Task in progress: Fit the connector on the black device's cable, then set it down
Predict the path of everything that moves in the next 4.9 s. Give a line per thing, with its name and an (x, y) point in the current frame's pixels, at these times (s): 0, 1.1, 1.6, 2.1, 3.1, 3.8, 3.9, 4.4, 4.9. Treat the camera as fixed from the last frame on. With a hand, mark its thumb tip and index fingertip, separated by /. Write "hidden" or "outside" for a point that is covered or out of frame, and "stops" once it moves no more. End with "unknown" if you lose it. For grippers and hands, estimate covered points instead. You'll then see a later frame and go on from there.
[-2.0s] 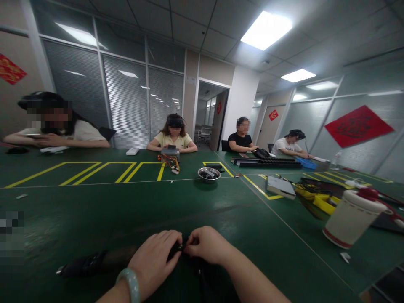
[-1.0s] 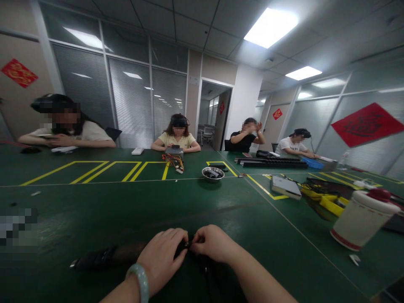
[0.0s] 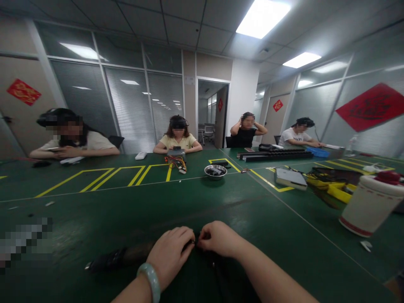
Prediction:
left hand: (191, 244)/(194, 244) (193, 245)/(195, 236) (192, 244)/(195, 238) (191, 246)/(194, 238) (193, 245)/(195, 241) stops

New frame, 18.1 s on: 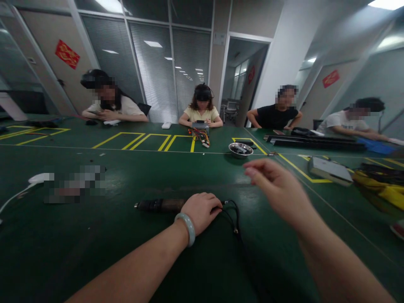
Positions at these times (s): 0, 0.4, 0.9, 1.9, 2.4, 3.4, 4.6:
right hand: (241, 181)/(239, 180) (228, 214)/(229, 215) (226, 209)/(224, 210) stops

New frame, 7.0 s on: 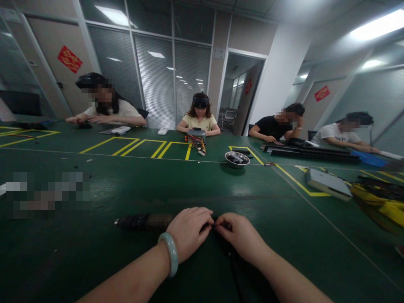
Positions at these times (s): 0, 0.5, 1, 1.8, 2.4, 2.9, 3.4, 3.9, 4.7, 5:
left hand: (209, 227)/(213, 226) (209, 226)/(211, 222) (209, 227)/(211, 225) (209, 226)/(212, 223) (210, 226)/(213, 224) (211, 227)/(214, 224) (213, 235)/(214, 232) (212, 234)/(212, 230) stops

